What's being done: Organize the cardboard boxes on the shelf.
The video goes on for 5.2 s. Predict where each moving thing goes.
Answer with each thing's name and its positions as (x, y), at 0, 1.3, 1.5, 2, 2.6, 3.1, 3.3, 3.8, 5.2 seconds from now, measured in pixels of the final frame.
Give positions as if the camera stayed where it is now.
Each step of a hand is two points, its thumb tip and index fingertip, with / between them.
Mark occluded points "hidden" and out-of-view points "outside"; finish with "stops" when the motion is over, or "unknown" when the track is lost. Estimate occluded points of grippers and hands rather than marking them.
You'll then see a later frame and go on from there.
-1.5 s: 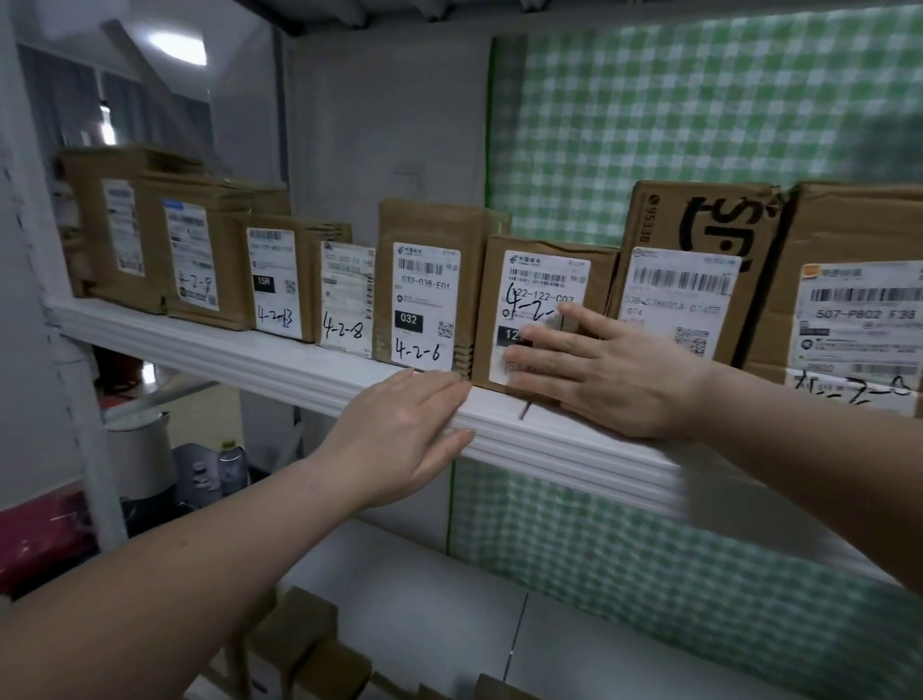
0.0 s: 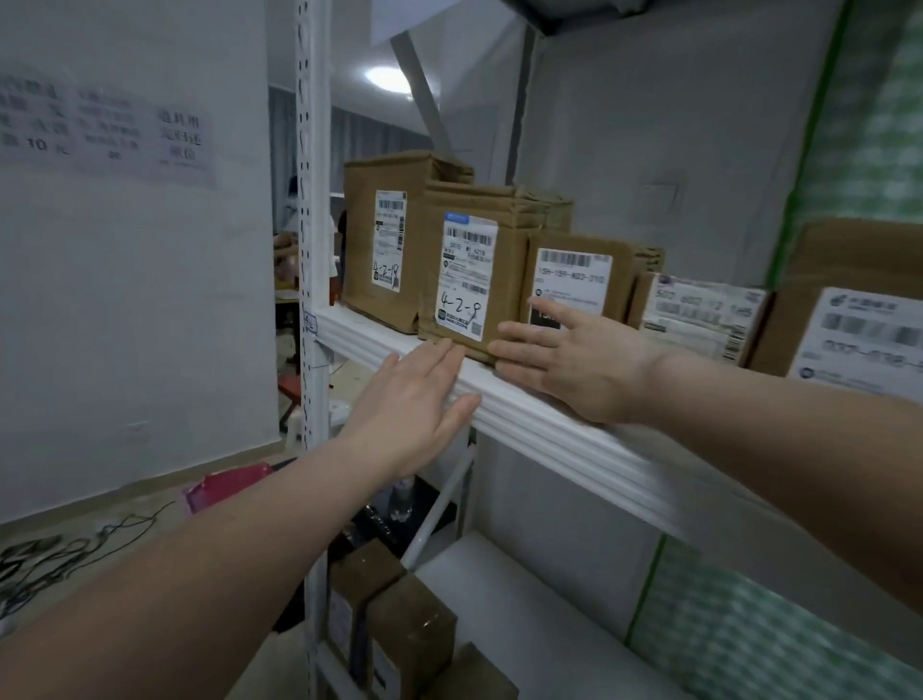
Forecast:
left hand: (480, 388)/(462, 341) (292, 470)/(303, 458) (287, 600)/(296, 580) outside/(319, 664) (327, 689)/(326, 647) outside/(346, 669) outside/(349, 678) outside outside
right hand: (535, 385)/(483, 356) (354, 506)/(334, 470) (326, 609)/(307, 564) (333, 694)/(320, 650) (337, 693)/(320, 647) outside/(344, 680) outside/(349, 689) outside outside

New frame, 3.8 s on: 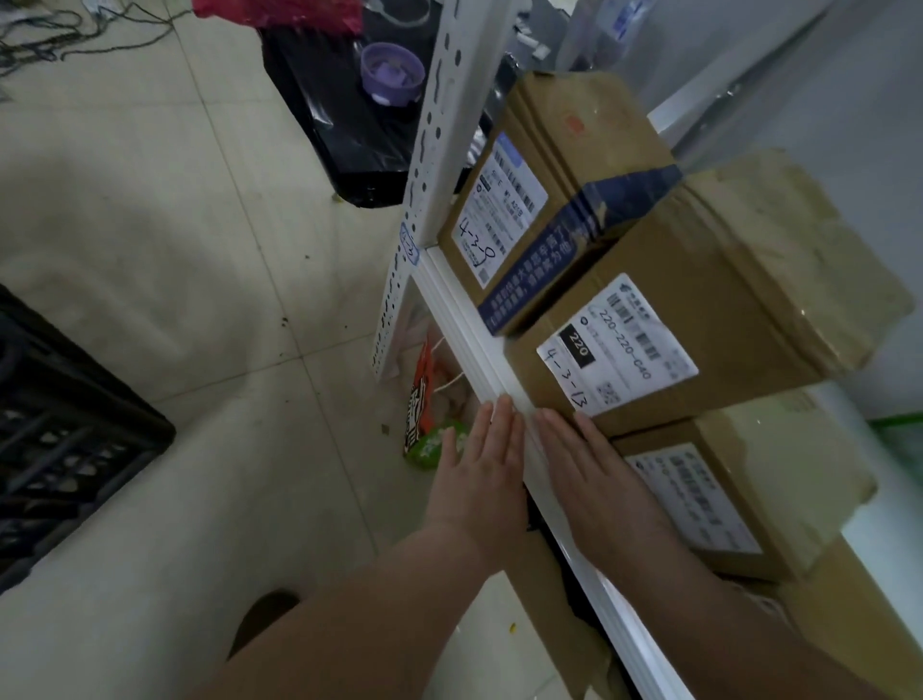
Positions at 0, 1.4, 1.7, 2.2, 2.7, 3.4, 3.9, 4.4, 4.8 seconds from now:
left hand: (524, 478)/(515, 403) outside/(624, 614) outside/(650, 666) outside outside outside outside outside outside
right hand: (547, 492)/(535, 421) outside outside outside outside outside outside outside outside

